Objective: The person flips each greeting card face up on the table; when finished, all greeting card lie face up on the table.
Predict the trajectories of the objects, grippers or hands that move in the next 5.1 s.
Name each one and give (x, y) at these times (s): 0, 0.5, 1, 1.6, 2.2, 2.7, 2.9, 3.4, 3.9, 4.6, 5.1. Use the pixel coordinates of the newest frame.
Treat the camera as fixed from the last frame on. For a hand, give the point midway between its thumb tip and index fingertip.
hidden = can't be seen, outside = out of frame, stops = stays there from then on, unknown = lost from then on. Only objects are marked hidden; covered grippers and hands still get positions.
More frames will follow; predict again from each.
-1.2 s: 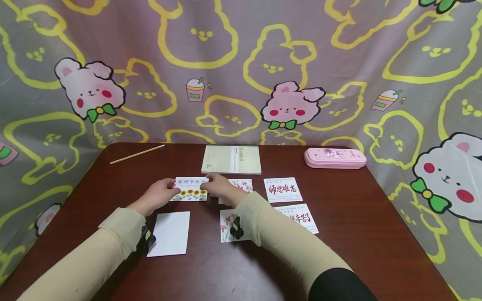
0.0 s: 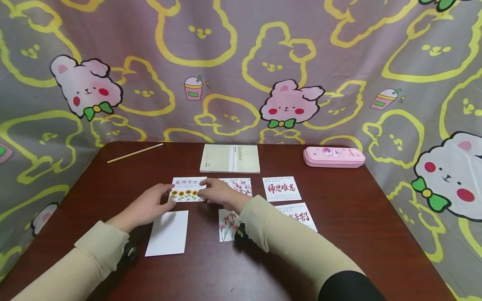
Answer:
white greeting card with red calligraphy: (167, 232) (167, 232) (171, 231) (167, 236) (172, 232) (173, 227) (171, 226) (171, 210) (175, 202) (183, 191) (187, 211)
left hand: (174, 196) (171, 235) (173, 236) (179, 228) (182, 231) (183, 231) (180, 233) (171, 213) (158, 192) (169, 203) (174, 209)
right hand: (197, 191) (190, 216) (185, 220) (185, 217) (187, 216) (187, 213) (188, 211) (189, 204) (197, 196) (203, 188) (199, 193)

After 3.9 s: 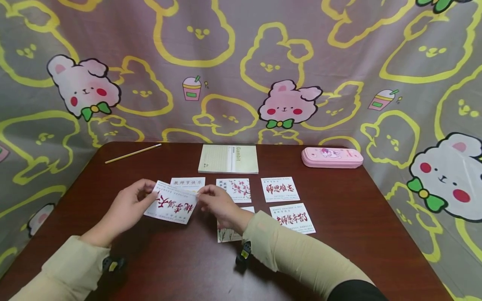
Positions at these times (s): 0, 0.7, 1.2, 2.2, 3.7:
white greeting card with red calligraphy: (172, 202) (181, 192) (185, 211) (178, 211) (178, 223)
left hand: (156, 192) (167, 203) (172, 209) (159, 203) (163, 217)
right hand: (195, 197) (201, 188) (197, 193) (196, 202) (199, 229)

